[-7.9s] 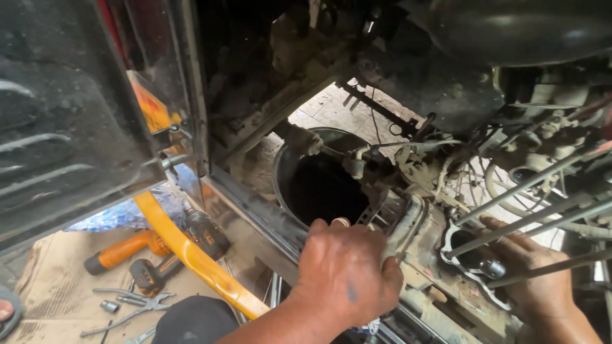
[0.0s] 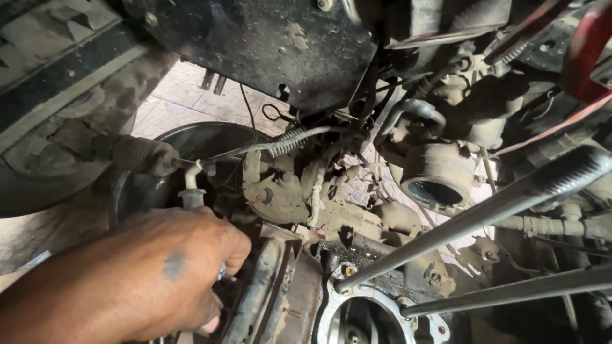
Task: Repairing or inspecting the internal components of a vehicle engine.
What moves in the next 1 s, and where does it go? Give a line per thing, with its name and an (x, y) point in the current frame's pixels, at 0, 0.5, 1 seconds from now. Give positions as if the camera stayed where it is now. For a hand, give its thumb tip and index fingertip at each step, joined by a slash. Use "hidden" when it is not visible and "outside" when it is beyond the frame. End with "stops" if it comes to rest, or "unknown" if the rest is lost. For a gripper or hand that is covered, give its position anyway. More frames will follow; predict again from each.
blue and white patterned rag: (222, 272) (240, 245) (179, 260)
left hand: (211, 318)/(234, 279) (231, 289)/(253, 258) (221, 289)/(241, 237)

